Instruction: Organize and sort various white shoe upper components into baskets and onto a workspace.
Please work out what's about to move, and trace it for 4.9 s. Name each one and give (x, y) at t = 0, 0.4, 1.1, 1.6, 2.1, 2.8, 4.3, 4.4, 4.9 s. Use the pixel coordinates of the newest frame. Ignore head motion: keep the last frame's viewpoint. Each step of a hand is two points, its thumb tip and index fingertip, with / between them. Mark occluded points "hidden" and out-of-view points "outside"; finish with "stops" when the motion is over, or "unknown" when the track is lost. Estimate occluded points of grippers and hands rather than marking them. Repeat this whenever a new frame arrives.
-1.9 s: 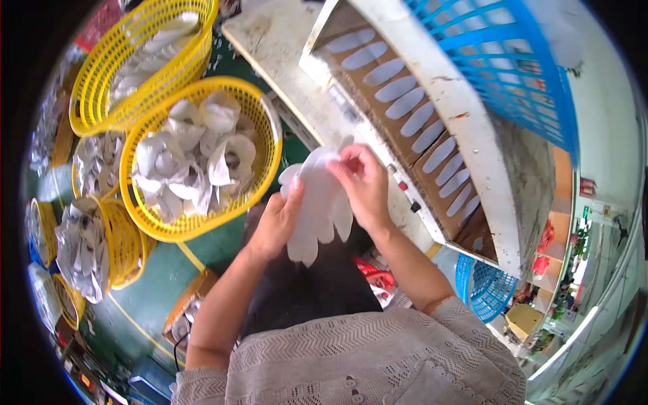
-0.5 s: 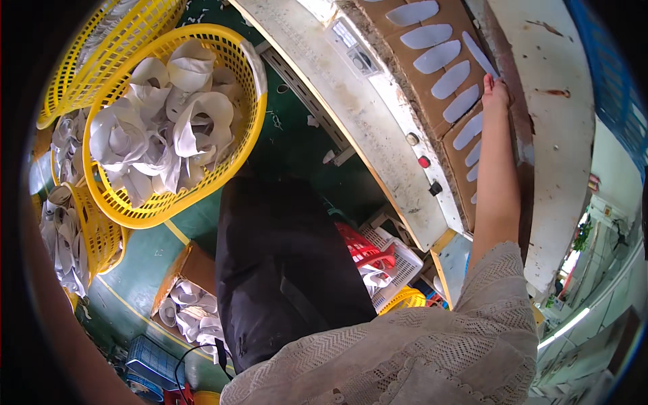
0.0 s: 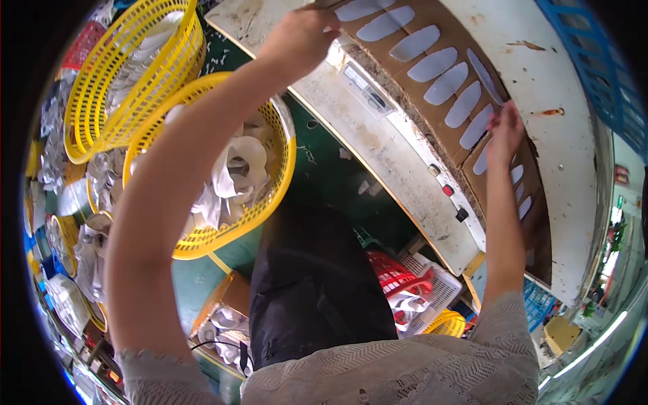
white shoe upper: hidden hidden hidden hidden (384, 276) (371, 276) (302, 209) (313, 217) (291, 218)
left hand: (335, 30)/(336, 26) (349, 13)/(362, 12) (360, 17)/outside (338, 15)/outside (400, 145)/(416, 141) (448, 331)/(441, 305) (311, 245)/(314, 212) (321, 240)/(325, 215) (278, 216)/(287, 207)
right hand: (507, 108)/(506, 105) (431, 248)/(423, 245) (457, 216)/(446, 212) (402, 271)/(390, 269) (387, 282)/(382, 284) (448, 318)/(445, 303) (405, 193)/(407, 195) (383, 232)/(373, 214) (334, 158)/(336, 150)

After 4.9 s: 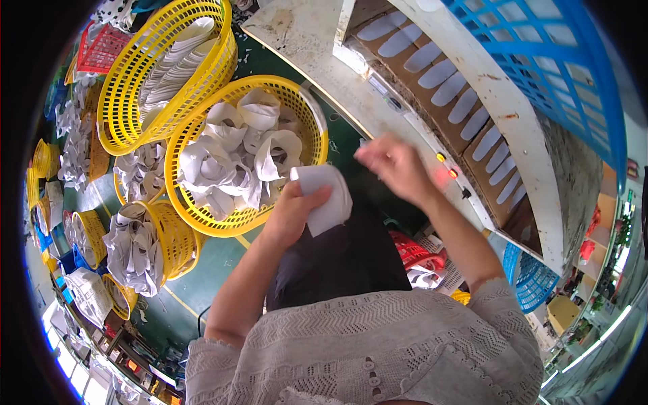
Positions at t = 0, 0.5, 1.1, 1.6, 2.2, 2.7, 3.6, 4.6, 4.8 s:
flat white oval strip: (400, 40) (400, 40) (398, 39) (329, 41) (309, 212) (336, 228) (347, 218) (329, 201) (331, 201)
white shoe upper: (323, 198) (275, 206) (287, 184) (282, 174) (316, 164) (324, 167) (327, 164) (346, 152) (347, 154)
left hand: (328, 190)/(332, 184) (265, 174)/(273, 176) (267, 159)/(275, 159) (269, 154)/(270, 148) (301, 165)/(313, 156) (314, 168)/(344, 166) (341, 181)/(360, 173) (342, 170)/(341, 154) (342, 178)/(343, 161)
right hand: (366, 150)/(367, 144) (398, 51)/(404, 53) (418, 37)/(428, 39) (401, 52)/(408, 50) (340, 217)/(348, 147) (355, 220)/(360, 159) (359, 215)/(362, 164) (355, 219)/(353, 232) (346, 226)/(358, 228)

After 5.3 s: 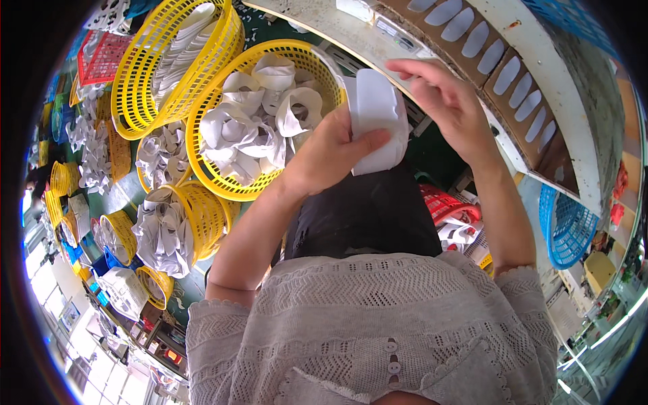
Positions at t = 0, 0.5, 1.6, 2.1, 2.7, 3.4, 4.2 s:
flat white oval strip: (378, 116) (394, 138) (375, 118) (377, 120) (375, 99) (369, 75) hidden
white shoe upper: (377, 127) (394, 142) (376, 124) (374, 122) (372, 101) (369, 78) (375, 99)
left hand: (387, 131)/(392, 114) (397, 158)/(399, 145) (387, 122)/(393, 105) (369, 115)/(378, 112) (349, 75)/(377, 80) (384, 89)/(378, 64) (352, 78)/(354, 55)
right hand: (404, 95)/(403, 83) (385, 100)/(382, 85) (394, 104)/(390, 113) (410, 86)/(398, 112) (397, 85)/(397, 100) (409, 89)/(410, 100) (432, 97)/(415, 92)

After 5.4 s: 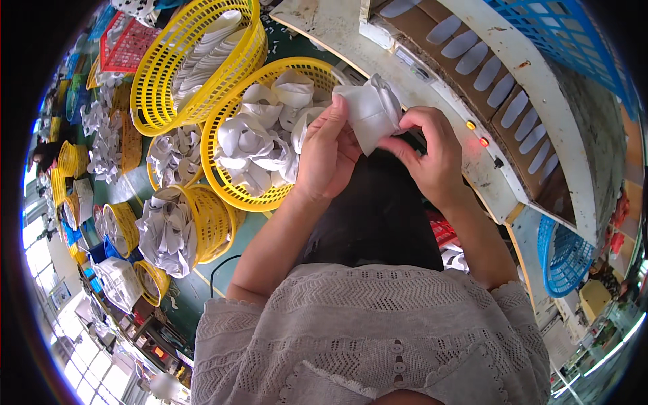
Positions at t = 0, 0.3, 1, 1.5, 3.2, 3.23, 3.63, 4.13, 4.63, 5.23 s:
white shoe upper: (369, 113) (368, 120) (323, 105) (382, 74) (428, 84) (409, 80) (419, 92) (352, 76) (334, 83) (297, 103)
left hand: (335, 98)/(367, 94) (319, 99)/(348, 93) (272, 101)/(303, 85) (360, 125)/(365, 116) (382, 148)/(357, 90) (397, 153)/(363, 88) (389, 153)/(358, 80) (375, 149)/(367, 98) (342, 110)/(352, 100) (303, 119)/(290, 94)
right hand: (403, 123)/(414, 117) (421, 119)/(423, 118) (461, 94)/(446, 111) (452, 97)/(430, 81) (425, 154)/(421, 142) (421, 157)/(417, 143) (437, 134)/(427, 137) (414, 133)/(417, 133) (401, 117)/(408, 117) (395, 153)/(390, 163)

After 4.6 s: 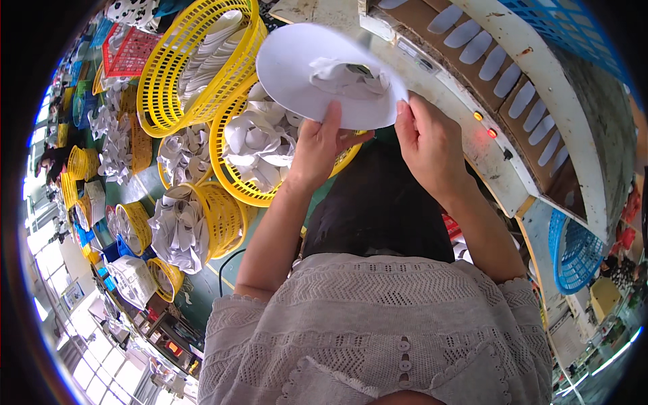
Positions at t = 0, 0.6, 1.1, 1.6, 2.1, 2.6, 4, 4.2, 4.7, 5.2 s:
white shoe upper: (332, 79) (301, 101) (307, 106) stops
white shoe upper: hidden hidden hidden (460, 242) (468, 277) (514, 296) (602, 267) (590, 265) (522, 190) (392, 117)
bunch of white shoe uppers: hidden hidden hidden (470, 255) (480, 285) (549, 265) (630, 147) (623, 143) (620, 131) (620, 131)
left hand: (341, 105)/(351, 95) (309, 115)/(295, 90) (327, 133)/(330, 116) (324, 157)/(332, 147) (376, 187)/(381, 180) (500, 302)/(531, 273) unknown
right hand: (399, 109)/(406, 109) (399, 146)/(396, 157) (426, 230)/(420, 233) (457, 233)/(452, 233) (478, 300)/(479, 295) (530, 321)/(536, 317) (611, 303)/(618, 298) (605, 293)/(612, 289) (561, 193)/(561, 179) (426, 131)/(409, 118)

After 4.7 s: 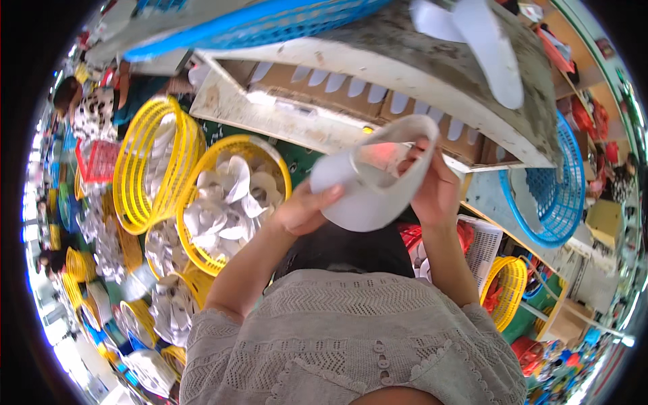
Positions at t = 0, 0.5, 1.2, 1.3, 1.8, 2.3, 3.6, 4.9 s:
flat white oval strip: (261, 71) (261, 71) (261, 71) (261, 71) (261, 71) (267, 70) (218, 199) (227, 192)
white shoe upper: (373, 174) (261, 172) (231, 191) (238, 195) (238, 210) (238, 214) (234, 195) (235, 186)
left hand: (336, 170)/(354, 160) (202, 173)/(240, 161) (219, 186)/(235, 182) (230, 189)/(242, 186) (231, 205)/(235, 201) (232, 208)/(233, 204) (228, 189)/(235, 181) (221, 178)/(250, 169)
right hand: (437, 151)/(431, 137) (285, 171)/(278, 166) (234, 185)/(235, 181) (236, 185)/(240, 183) (287, 49)/(295, 47) (293, 47)/(299, 43) (239, 186)/(252, 156) (253, 199)/(224, 163)

